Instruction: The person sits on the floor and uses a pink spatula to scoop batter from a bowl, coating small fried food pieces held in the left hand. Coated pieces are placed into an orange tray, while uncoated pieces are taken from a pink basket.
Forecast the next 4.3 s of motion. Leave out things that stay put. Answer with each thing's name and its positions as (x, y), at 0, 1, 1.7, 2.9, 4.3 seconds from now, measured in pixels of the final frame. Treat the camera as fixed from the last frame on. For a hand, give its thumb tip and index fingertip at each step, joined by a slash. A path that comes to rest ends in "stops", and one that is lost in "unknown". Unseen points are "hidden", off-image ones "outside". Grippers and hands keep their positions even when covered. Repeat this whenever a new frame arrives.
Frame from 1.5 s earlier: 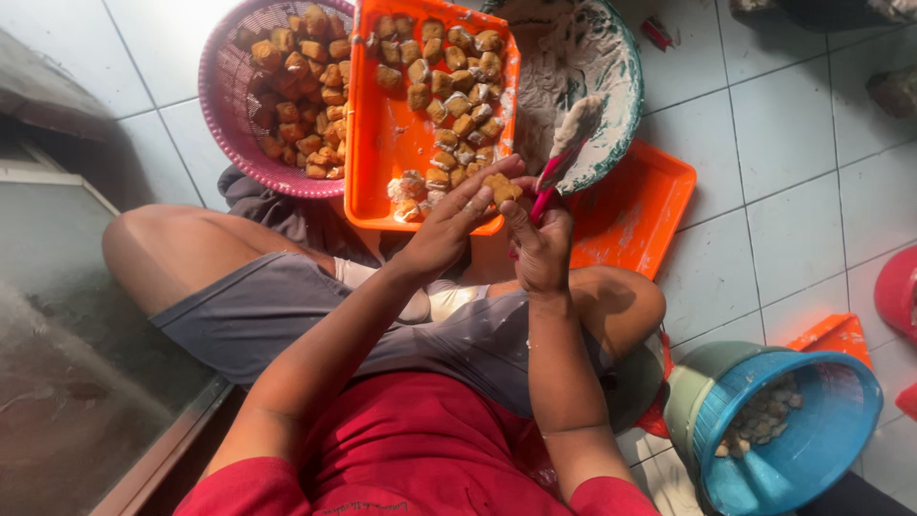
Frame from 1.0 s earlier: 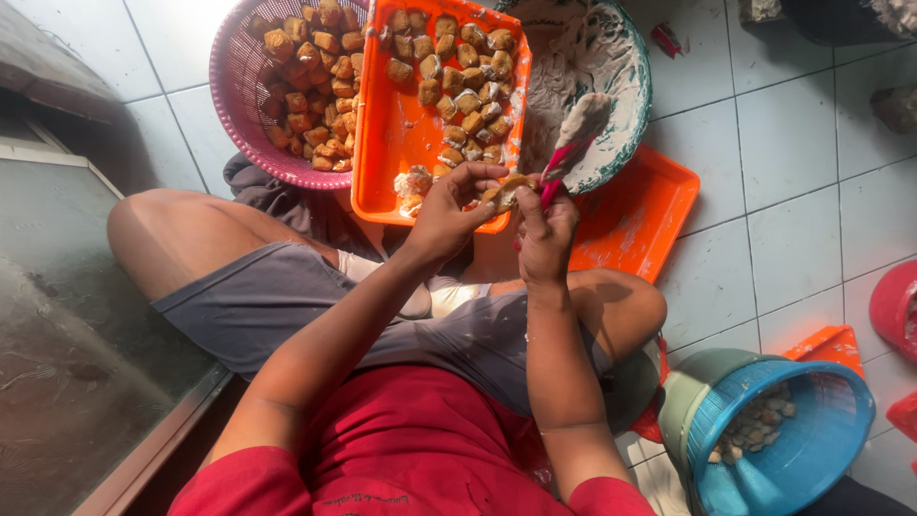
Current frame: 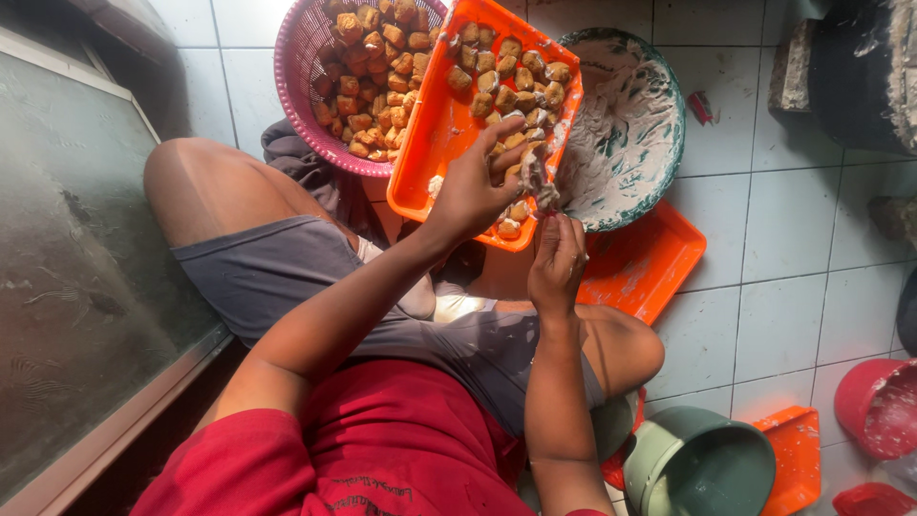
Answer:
pink spatula: (546, 204) (540, 197) (624, 199) (650, 152) (596, 207)
fried tofu piece: (527, 162) (514, 148) hidden hidden hidden
left hand: (515, 177)/(520, 119) (513, 173)/(513, 126) (386, 65)/(373, 32) (349, 138)/(336, 125) (539, 227)/(540, 214)
right hand: (555, 218)/(547, 214) (545, 217)/(540, 219) (619, 211)/(614, 199) (660, 155)/(648, 153) (558, 227)/(560, 221)

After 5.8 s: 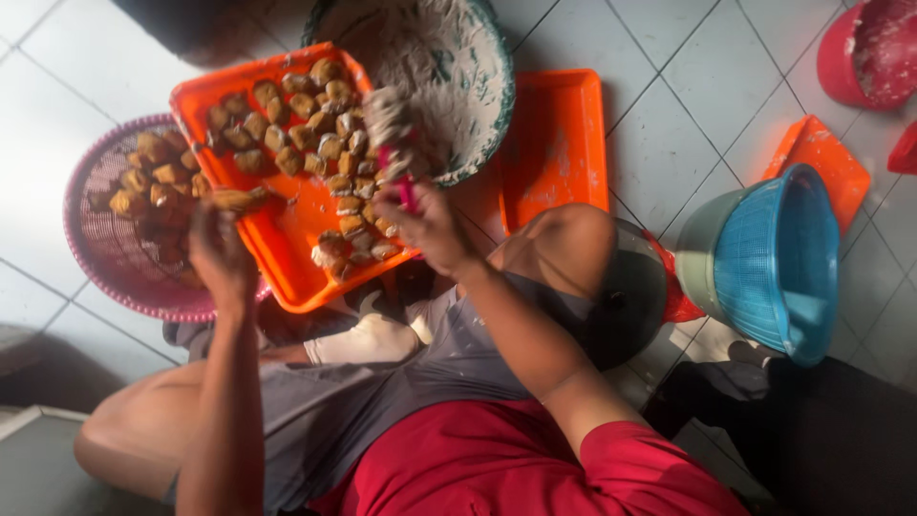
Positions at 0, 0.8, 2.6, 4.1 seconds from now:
pink spatula: (396, 165) (448, 133) (417, 180) (429, 229)
fried tofu piece: (234, 201) (401, 172) (360, 170) (362, 199)
left hand: (228, 212)/(228, 196) (403, 194)/(401, 158) (361, 177)/(351, 165) (377, 220)/(360, 195)
right hand: (381, 208)/(379, 201) (413, 194)/(420, 182) (436, 215)/(419, 215) (453, 240)/(438, 247)

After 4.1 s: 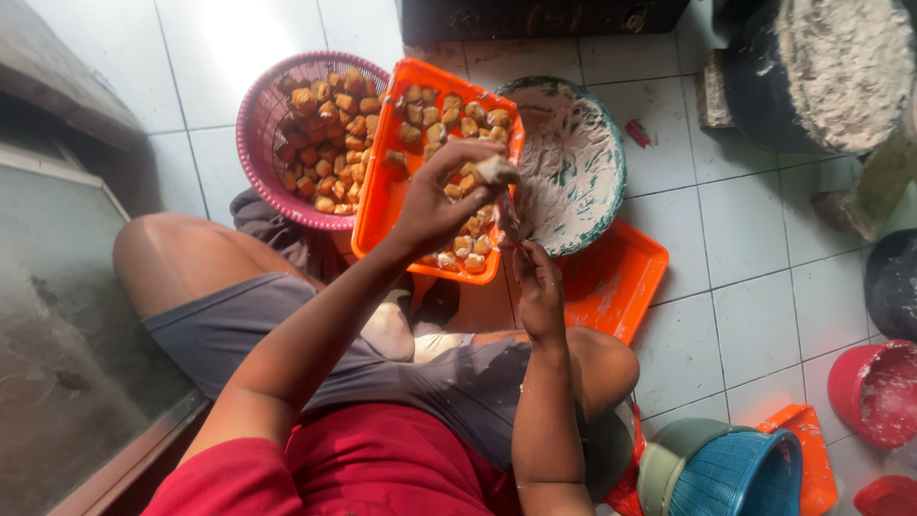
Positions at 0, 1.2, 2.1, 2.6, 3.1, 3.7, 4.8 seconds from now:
pink spatula: (510, 229) (528, 215) (548, 152) (575, 173) (583, 162) (571, 213) (596, 237)
fried tofu piece: hidden hidden (456, 144) (536, 193) (537, 196) (566, 171) (435, 200)
left hand: (496, 192)/(495, 167) (344, 192)/(328, 168) (449, 154)/(460, 142) (539, 201)/(540, 177) (529, 191)/(533, 194) (548, 195)/(555, 149) (447, 213)/(439, 183)
right hand: (526, 247)/(507, 249) (526, 222)/(521, 216) (527, 175)/(524, 181) (545, 202)/(539, 201) (560, 196)/(552, 193) (585, 233)/(568, 221) (599, 259)/(571, 252)

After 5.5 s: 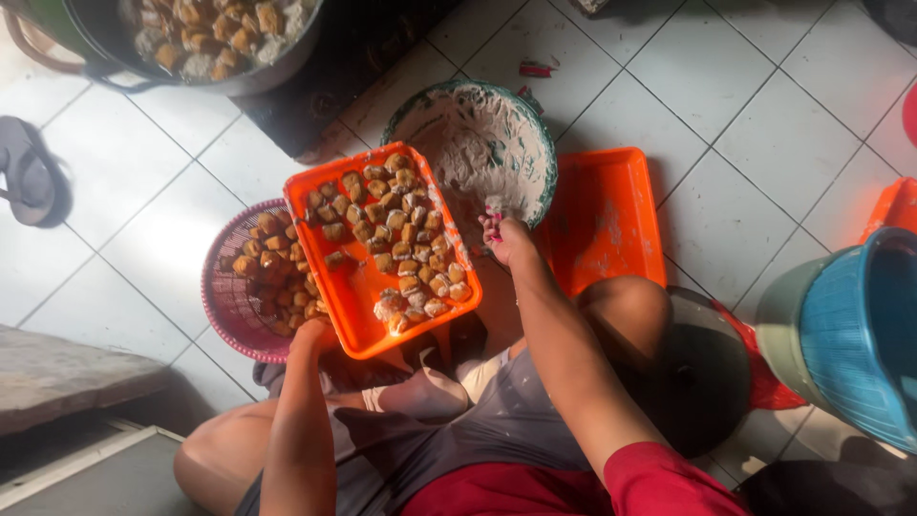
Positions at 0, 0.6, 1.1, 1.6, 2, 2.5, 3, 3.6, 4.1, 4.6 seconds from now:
pink spatula: (493, 219) (493, 197) (471, 180) (475, 182) (482, 183) (469, 231) (486, 245) (486, 246) (499, 241) (498, 252)
fried tofu piece: hidden hidden (425, 214) (452, 215) (464, 222) (434, 206) (432, 231) (431, 238) (405, 242) (366, 254)
left hand: (355, 325)/(344, 319) (303, 298)/(302, 297) (407, 213)/(423, 205) (452, 220)/(447, 211) (448, 229)/(455, 223) (439, 224)/(435, 212) (450, 255)/(438, 211) (445, 269)/(431, 228) (422, 252)/(408, 236) (382, 269)/(371, 253)
right hand: (490, 217)/(487, 209) (493, 203)/(494, 195) (462, 215)/(463, 211) (459, 224)/(458, 219) (477, 222)/(470, 226) (495, 249)/(479, 258) (495, 257)/(500, 248) (498, 257)/(507, 245) (511, 258)/(518, 251) (517, 273)/(493, 290)

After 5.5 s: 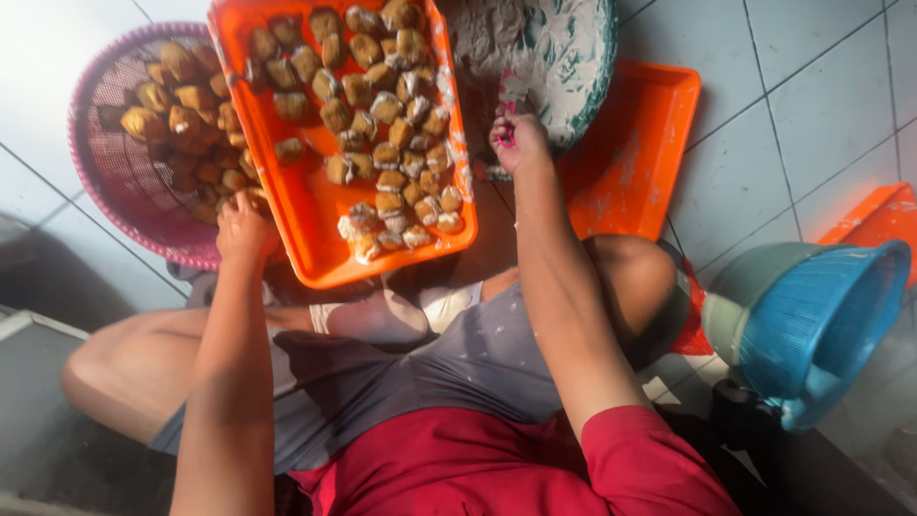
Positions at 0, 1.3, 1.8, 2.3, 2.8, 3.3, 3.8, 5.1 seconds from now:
pink spatula: (509, 109) (561, 128) (526, 138) (550, 142) (499, 190) (489, 173) (508, 173) (467, 234)
fried tofu piece: hidden hidden (489, 189) (496, 189) (436, 141) (464, 183) (462, 175) (443, 179)
left hand: (275, 211)/(244, 194) (234, 197)/(228, 175) (471, 249)/(495, 227) (475, 200)/(478, 191) (431, 160)/(422, 163) (470, 205)/(440, 146) (469, 203)/(448, 155) (445, 202)/(432, 174)
right hand: (503, 107)/(501, 100) (541, 171)/(543, 171) (500, 194)/(505, 184) (510, 197)/(516, 185) (519, 205)/(479, 221) (509, 191)/(486, 195) (515, 197)/(514, 181) (486, 243)/(455, 256)

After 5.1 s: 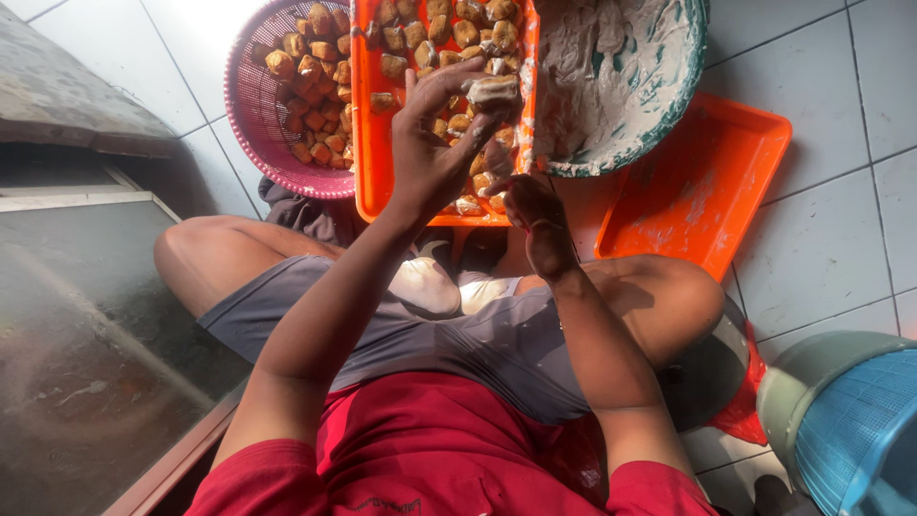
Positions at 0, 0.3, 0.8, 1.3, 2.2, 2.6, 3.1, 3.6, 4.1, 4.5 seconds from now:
pink spatula: (506, 175) (506, 168) (586, 130) (640, 116) (544, 119) (570, 125) (532, 127) (543, 115) (556, 141) (600, 149)
fried tofu piece: (493, 95) (457, 80) (436, 145) hidden hidden hidden hidden hidden hidden hidden
fried tofu piece: hidden hidden hidden hidden (395, 115) (518, 165) (498, 114) (522, 118) (417, 92) (393, 77)
left hand: (490, 119)/(485, 87) (468, 101)/(462, 76) (440, 153)/(426, 136) (330, 148)/(316, 125) (402, 120)/(393, 103) (516, 167)/(520, 168) (503, 108)/(495, 111) (512, 142)/(499, 79) (431, 116)/(405, 73) (407, 91)/(376, 61)
right hand: (521, 185)/(491, 197) (518, 180)/(491, 190) (600, 150)/(564, 165) (656, 132)/(618, 139) (528, 158)/(531, 157) (535, 161)/(539, 161) (541, 148)/(515, 151) (545, 143)/(538, 141) (561, 164)/(555, 169) (602, 170)/(578, 173)

